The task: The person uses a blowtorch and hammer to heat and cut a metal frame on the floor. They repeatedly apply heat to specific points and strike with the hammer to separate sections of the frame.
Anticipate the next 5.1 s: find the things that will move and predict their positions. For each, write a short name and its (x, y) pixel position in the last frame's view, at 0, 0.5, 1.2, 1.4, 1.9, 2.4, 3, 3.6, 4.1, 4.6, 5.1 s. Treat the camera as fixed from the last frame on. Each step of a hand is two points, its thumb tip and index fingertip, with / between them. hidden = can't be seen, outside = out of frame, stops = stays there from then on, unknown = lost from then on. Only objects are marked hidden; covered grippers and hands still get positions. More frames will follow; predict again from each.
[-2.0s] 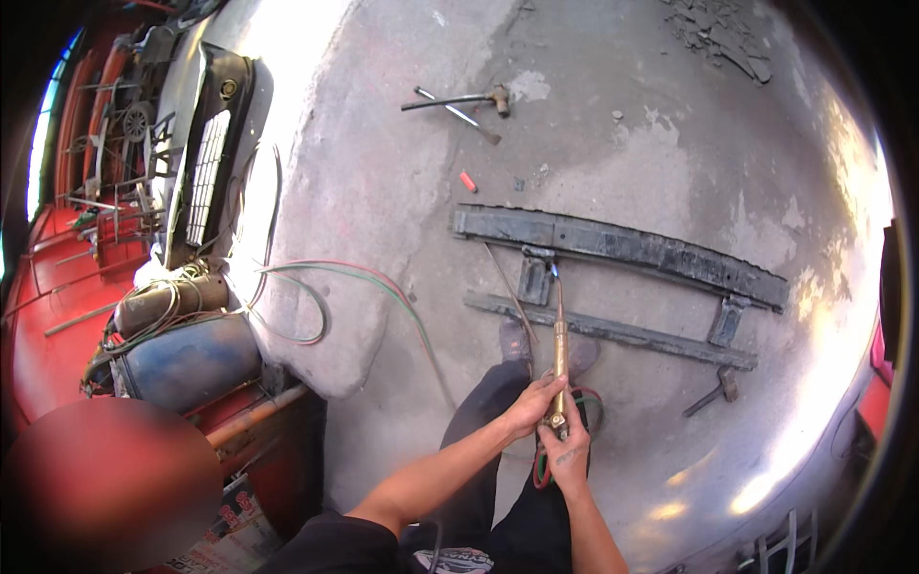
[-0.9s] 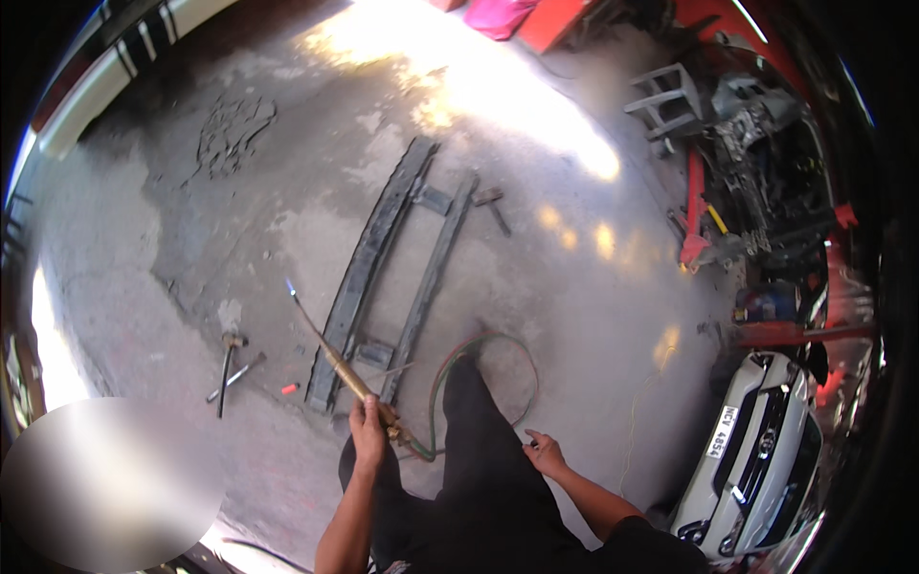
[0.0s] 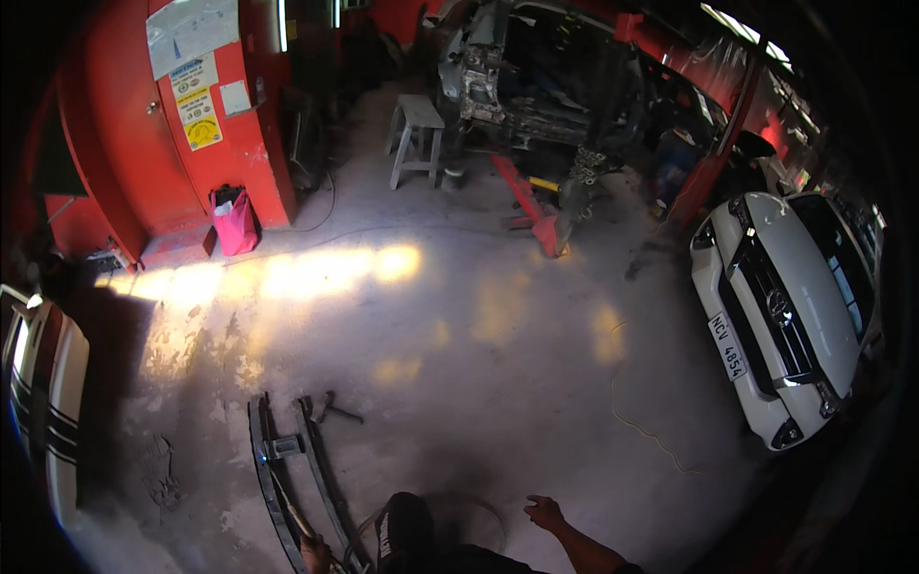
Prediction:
brass blowtorch with red and green hoses: (300, 521) (312, 416) (368, 304) (394, 277) (402, 227) (419, 215) (435, 211) (454, 226) (475, 263) (458, 312) (468, 390)
yellow-handled hammer: hidden hidden hidden hidden hidden hidden hidden hidden (541, 101) (463, 164) (343, 231)
left hand: (316, 536)/(312, 539) (326, 431)/(318, 436) (383, 318)/(377, 327) (406, 287)/(403, 295) (415, 233)/(412, 239) (438, 220)/(431, 225) (458, 218)/(457, 224) (478, 233)/(478, 233) (490, 258)/(494, 269) (477, 304)/(483, 316) (495, 357)/(508, 372)
right hand: (524, 509)/(528, 496) (527, 425)/(530, 421) (539, 263)/(540, 265) (528, 196)/(528, 199) (555, 145)/(557, 144) (577, 140)/(583, 139) (594, 134)/(599, 133) (583, 139)/(588, 140) (537, 111)/(538, 116) (473, 168)/(477, 170) (357, 222)/(359, 224)

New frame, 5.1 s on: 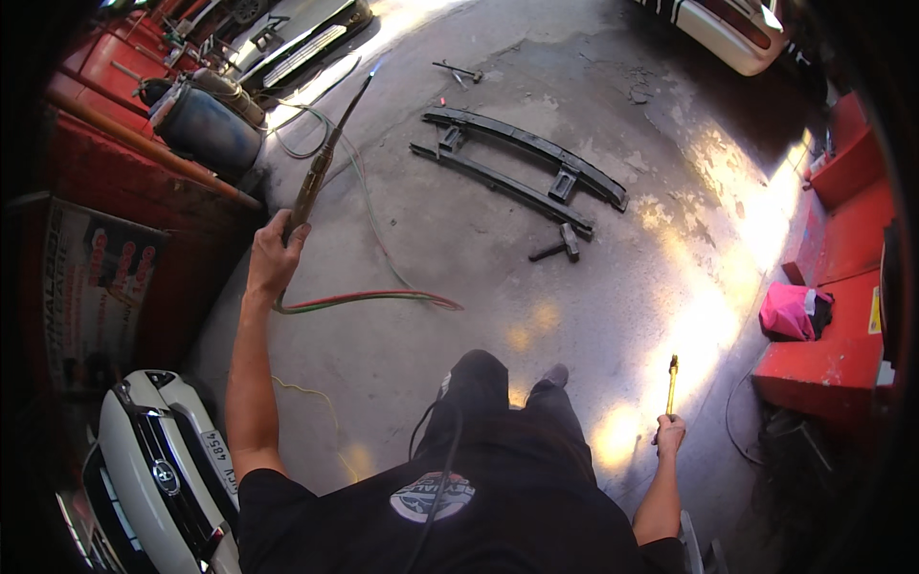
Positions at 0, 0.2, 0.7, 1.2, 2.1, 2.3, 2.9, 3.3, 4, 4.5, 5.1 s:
brass blowtorch with red and green hoses: (312, 184) (279, 132) (362, 77) (411, 83) (428, 96) (426, 98) (455, 117) stops
yellow-handled hammer: (671, 393) (675, 296) (570, 264) (533, 172) (471, 102) (431, 90) (459, 103) (465, 100) stops
left hand: (306, 227)/(298, 227) (278, 173)/(272, 174) (367, 86)/(366, 96) (413, 87)/(410, 97) (428, 97)/(425, 104) (428, 96)/(426, 104) (452, 112)/(454, 122) (458, 109)/(460, 119) stops
right hand: (664, 416)/(662, 419) (668, 323)/(667, 329) (567, 281)/(569, 288) (530, 182)/(531, 189) (454, 107)/(452, 111) (416, 91)/(415, 96) (437, 102)/(443, 107) (443, 97)/(450, 102) stops

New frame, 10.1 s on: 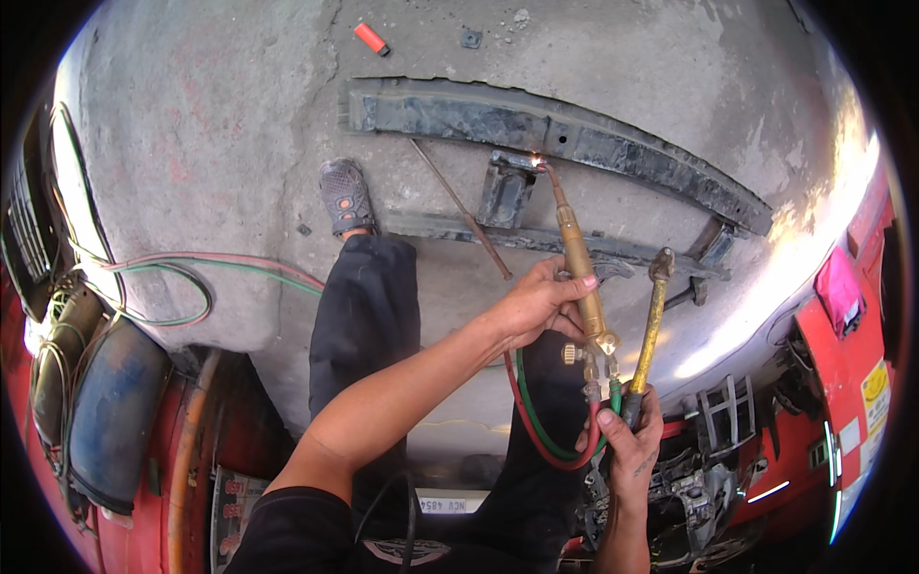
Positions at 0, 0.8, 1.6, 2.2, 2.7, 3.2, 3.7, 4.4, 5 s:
brass blowtorch with red and green hoses: (580, 264) (581, 264) (586, 266) (586, 267) (584, 267) (582, 269) (577, 279) stops
yellow-handled hammer: (652, 329) (652, 331) (655, 334) (656, 333) (656, 334) (671, 279) (604, 177) (595, 176) (589, 168)
left hand: (594, 278)/(589, 272) (597, 278)/(592, 276) (601, 280)/(595, 275) (600, 278)/(594, 279) (599, 278)/(594, 279) (596, 284)/(592, 278) (588, 291)/(585, 287) stops
right hand: (602, 409)/(619, 397) (602, 411)/(617, 397) (606, 412)/(621, 397) (605, 413)/(621, 399) (616, 414)/(621, 400) (657, 335)/(659, 313) (625, 213)/(622, 194) (618, 202)/(615, 173) (616, 193)/(609, 169)

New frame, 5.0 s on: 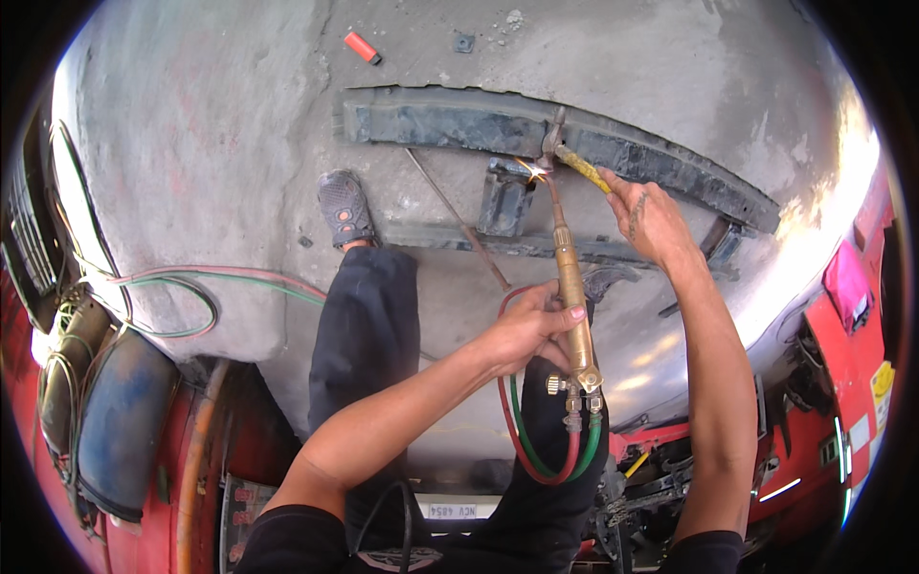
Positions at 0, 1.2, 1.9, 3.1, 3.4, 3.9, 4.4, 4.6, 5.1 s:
brass blowtorch with red and green hoses: (572, 291) (564, 293) (551, 295) (543, 290) (540, 290) (536, 287) stops
yellow-handled hammer: (590, 174) (587, 170) (590, 178) (593, 195) (594, 196) (587, 190) stops
left hand: (586, 307)/(584, 303) (576, 310)/(576, 297) (565, 315)/(568, 298) (555, 306)/(562, 293) (552, 306)/(557, 294) (550, 305)/(556, 292) (546, 299)/(554, 295) (545, 300)/(554, 296) (543, 303)/(547, 290)
right hand: (619, 199)/(611, 174) (615, 194)/(605, 166) (616, 205)/(608, 175) (609, 234)/(613, 197) (607, 240)/(613, 204) (603, 235)/(607, 196) stops

